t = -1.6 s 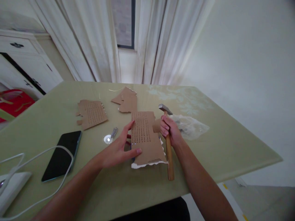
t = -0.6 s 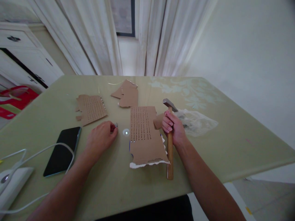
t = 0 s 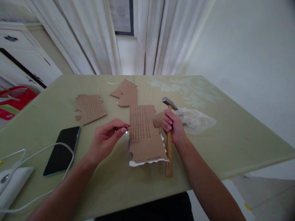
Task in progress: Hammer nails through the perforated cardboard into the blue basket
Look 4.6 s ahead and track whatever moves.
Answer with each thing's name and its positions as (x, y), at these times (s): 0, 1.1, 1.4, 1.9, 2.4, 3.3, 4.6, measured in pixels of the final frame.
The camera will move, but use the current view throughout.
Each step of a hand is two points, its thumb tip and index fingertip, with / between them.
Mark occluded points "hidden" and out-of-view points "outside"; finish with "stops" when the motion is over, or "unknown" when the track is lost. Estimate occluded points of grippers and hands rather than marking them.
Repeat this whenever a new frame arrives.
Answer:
wooden-handled hammer: (170, 134) (169, 134) (169, 135) (169, 134) (169, 134) (178, 138) (178, 143)
small steel nail: (128, 126) (136, 135) stops
left hand: (126, 128)/(127, 127) (132, 134)/(134, 136) (133, 134)/(134, 136) (132, 135)/(135, 136) (132, 135)/(134, 136) (136, 135)/(135, 136) (136, 135)/(137, 136)
right hand: (164, 109)/(169, 116) (164, 110)/(169, 117) (164, 110)/(169, 117) (164, 110)/(169, 117) (163, 110)/(168, 117) (149, 131)/(159, 139) (153, 131)/(160, 139)

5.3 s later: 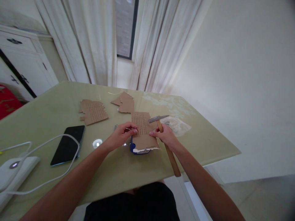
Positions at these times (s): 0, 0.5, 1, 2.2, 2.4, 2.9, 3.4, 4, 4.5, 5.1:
wooden-handled hammer: (167, 144) (166, 143) (168, 145) (165, 140) (165, 140) (167, 125) (164, 132) (167, 140) (166, 138) (163, 131)
right hand: (149, 133)/(157, 131) (149, 132)/(155, 130) (152, 133)/(157, 131) (148, 134)/(156, 133) (148, 134)/(155, 133) (153, 117)/(157, 124) (146, 124)/(149, 128) (149, 132)/(156, 132) (149, 129)/(155, 130) (145, 123)/(149, 127)

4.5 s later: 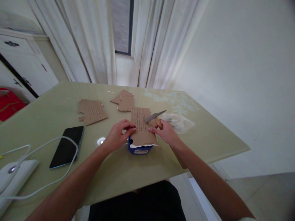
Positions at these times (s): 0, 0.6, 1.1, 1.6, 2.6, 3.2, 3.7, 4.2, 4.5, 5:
wooden-handled hammer: (168, 136) (165, 129) (167, 123) (165, 130) (165, 130) (163, 134) (163, 126) (163, 131) (161, 132) (160, 135)
left hand: (135, 128)/(135, 130) (136, 129)/(136, 131) (136, 130)/(136, 131) (136, 130)/(136, 133) (139, 135)/(137, 130) (139, 136)/(137, 130) (138, 136)/(138, 123) (138, 131)/(129, 118) (135, 132)/(135, 125) (139, 132)/(136, 127)
right hand: (149, 127)/(157, 128) (144, 121)/(149, 125) (147, 117)/(150, 121) (144, 122)/(150, 125) (144, 123)/(149, 127) (143, 128)/(148, 131) (147, 119)/(150, 126) (158, 113)/(162, 120) (152, 119)/(156, 121) (147, 126)/(152, 122)

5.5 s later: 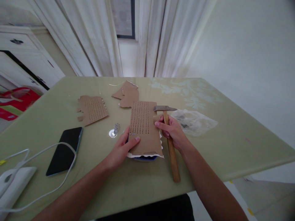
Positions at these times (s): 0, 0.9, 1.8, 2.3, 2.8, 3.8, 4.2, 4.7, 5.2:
wooden-handled hammer: (170, 139) (169, 141) (169, 142) (169, 143) (168, 142) (168, 142) (168, 142) (180, 135) (178, 140)
small steel nail: hidden hidden (116, 126) (117, 121) (133, 133) (138, 134) (138, 133) stops
left hand: (139, 135)/(137, 124) (133, 129)/(134, 126) (114, 126)/(114, 127) (119, 119)/(120, 116) (130, 130)/(133, 131) (134, 133)/(137, 129) (135, 133)/(135, 133) (136, 133)/(137, 132) (139, 134)/(139, 134)
right hand: (155, 122)/(161, 121) (153, 126)/(159, 122) (151, 127)/(159, 123) (151, 127)/(160, 124) (151, 128)/(159, 123) (151, 129)/(159, 124) (151, 128)/(159, 123) (163, 116)/(168, 125) (150, 130)/(156, 134)

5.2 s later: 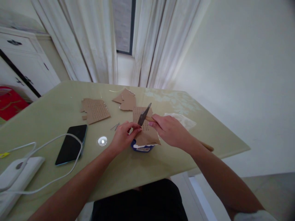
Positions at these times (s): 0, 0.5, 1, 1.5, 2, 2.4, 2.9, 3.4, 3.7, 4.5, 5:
wooden-handled hammer: (170, 129) (172, 124) (173, 127) (173, 133) (169, 142) (168, 143) (168, 143) (168, 143) (168, 143) (170, 124) (167, 129)
small steel nail: (141, 128) (141, 129) (141, 128) (132, 121) (128, 123) (125, 124) (128, 121) (139, 127) (139, 128) stops
left hand: (140, 128)/(140, 129) (141, 129)/(141, 129) (141, 129)/(140, 129) (133, 121)/(133, 122) (129, 123)/(130, 126) (127, 123)/(128, 127) (129, 121)/(129, 123) (138, 126)/(139, 127) (139, 127)/(139, 128) (139, 128)/(141, 130) (143, 134)/(140, 128)
right hand: (150, 123)/(154, 127) (154, 118)/(156, 123) (156, 118)/(159, 124) (158, 121)/(161, 127) (147, 146)/(155, 132) (145, 145)/(154, 133) (145, 146)/(153, 130) (145, 147)/(153, 128) (145, 146)/(152, 130) (151, 116)/(154, 122) (149, 122)/(151, 126)

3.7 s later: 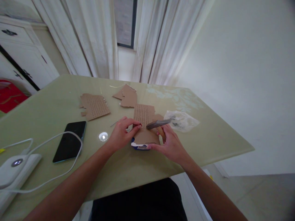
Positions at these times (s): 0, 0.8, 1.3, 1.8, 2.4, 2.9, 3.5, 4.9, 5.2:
wooden-handled hammer: (170, 143) (173, 123) (170, 128) (168, 130) (165, 131) stops
blue plastic basket: (141, 147) (134, 139) stops
small steel nail: hidden hidden hidden hidden hidden hidden (126, 127) (141, 129) (142, 129)
left hand: (140, 126)/(140, 127) (140, 126)/(142, 128) (144, 133)/(142, 127) (144, 134)/(141, 125) (140, 134)/(140, 119) (134, 124)/(131, 114) (125, 129)/(126, 131) (138, 128)/(141, 129) (140, 128)/(142, 130)
right hand: (146, 145)/(154, 128) (153, 114)/(156, 120) (151, 121)/(153, 124) (149, 122)/(152, 128) (157, 115)/(161, 117) (149, 127)/(154, 122) (150, 125)/(155, 121) (149, 125)/(156, 121) (156, 115)/(157, 121)

